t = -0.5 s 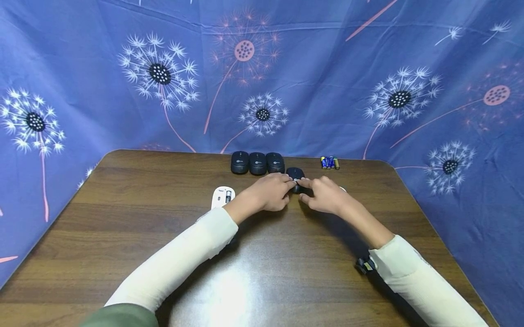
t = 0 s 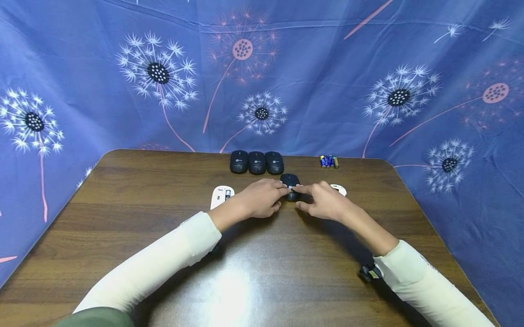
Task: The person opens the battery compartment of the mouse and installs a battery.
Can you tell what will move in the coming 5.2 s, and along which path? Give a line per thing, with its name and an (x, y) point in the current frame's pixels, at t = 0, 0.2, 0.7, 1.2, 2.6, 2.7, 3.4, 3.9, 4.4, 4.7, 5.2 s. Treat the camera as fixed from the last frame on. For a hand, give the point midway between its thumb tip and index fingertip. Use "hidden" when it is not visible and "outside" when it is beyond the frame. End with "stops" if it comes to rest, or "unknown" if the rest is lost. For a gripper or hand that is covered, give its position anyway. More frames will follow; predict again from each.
black wireless mouse: (290, 186) (289, 187) (290, 187) (288, 188) (278, 191) (277, 193) (271, 197) (270, 199) (269, 199) (270, 201) (272, 204)
left hand: (292, 198) (294, 198) (289, 188) (287, 187) (282, 180) (282, 181) (274, 188) (272, 191) (270, 190) (272, 192) (273, 194)
right hand: (300, 196) (301, 192) (301, 188) (300, 188) (287, 182) (286, 183) (278, 188) (276, 191) (277, 184) (281, 177) (292, 179)

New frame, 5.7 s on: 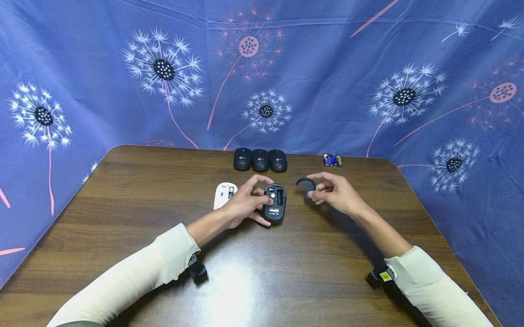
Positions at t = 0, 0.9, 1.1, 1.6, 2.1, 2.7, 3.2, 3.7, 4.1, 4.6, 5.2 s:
curved black battery cover: (307, 183) (323, 190) stops
yellow and green battery: (339, 161) (339, 161) (339, 161) (339, 161) (339, 161) (339, 161) (339, 160) (345, 158) (352, 158) (352, 160) (340, 166)
right hand: (315, 186) (331, 193) (333, 191) (342, 175) (348, 167) (346, 163) (343, 161) (349, 158) (357, 156) (358, 159) (344, 164)

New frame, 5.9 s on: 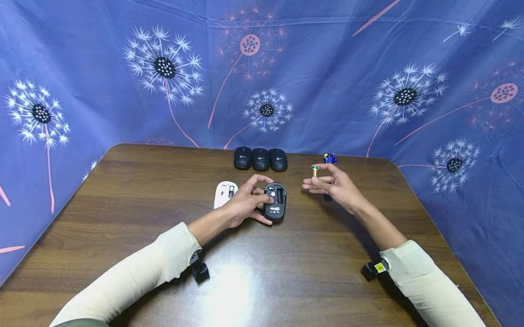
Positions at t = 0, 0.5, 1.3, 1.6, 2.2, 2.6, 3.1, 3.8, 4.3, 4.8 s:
black wireless mouse: (274, 202) (275, 202) (276, 200) (275, 198) (276, 197) (277, 198) (279, 200) (273, 194) (258, 182) (244, 175)
yellow and green battery: (314, 174) (293, 180) (281, 189) (280, 190) (280, 190) (282, 192) (284, 196) (278, 191) (263, 177) (250, 170)
left hand: (277, 192) (277, 192) (278, 190) (277, 189) (277, 188) (279, 189) (281, 190) (274, 184) (258, 172) (243, 167)
right hand: (317, 173) (297, 182) (282, 189) (283, 195) (286, 187) (284, 190) (287, 192) (280, 186) (272, 177) (260, 173)

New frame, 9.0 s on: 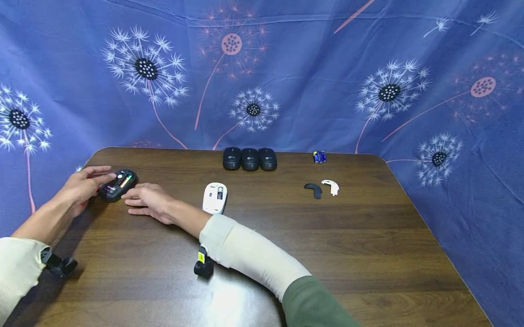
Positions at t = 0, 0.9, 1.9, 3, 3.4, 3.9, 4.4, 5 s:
left hand: (114, 171) (135, 163) (188, 162) (223, 165) (236, 168) (248, 173) (259, 173) (271, 168)
right hand: (125, 194) (153, 182) (201, 178) (233, 175) (246, 173) (263, 171) (272, 170) (275, 168)

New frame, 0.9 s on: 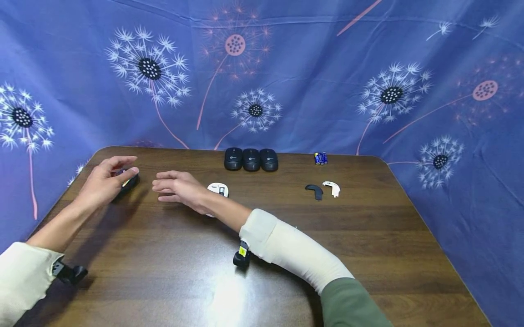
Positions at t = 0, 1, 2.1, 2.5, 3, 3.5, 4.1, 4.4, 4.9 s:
left hand: (137, 163) (190, 162) (225, 165) (238, 168) (250, 173) (260, 173) (272, 169) (274, 170) (276, 175)
right hand: (155, 182) (203, 178) (235, 175) (248, 174) (264, 172) (273, 170) (276, 169) (274, 170) (279, 172)

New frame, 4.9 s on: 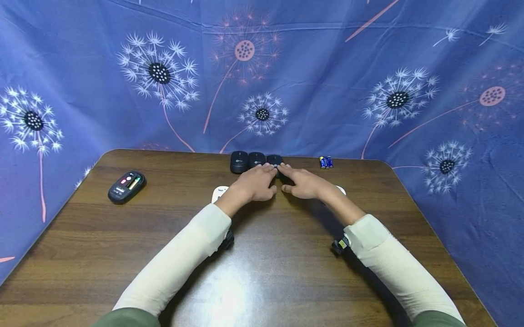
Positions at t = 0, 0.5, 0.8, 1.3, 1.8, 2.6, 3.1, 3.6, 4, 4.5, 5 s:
black wireless mouse: (275, 165) (277, 174) (278, 180) (278, 188) (278, 189) (278, 192) (278, 192) (278, 192) (277, 190) (277, 192) (277, 196)
left hand: (281, 178) (283, 191) (283, 197) (282, 204) (279, 191) (280, 191) (280, 191) (281, 196) (280, 193) (280, 185) (281, 190)
right hand: (285, 175) (289, 186) (290, 192) (290, 200) (293, 189) (288, 192) (287, 194) (285, 194) (285, 191) (285, 193) (285, 198)

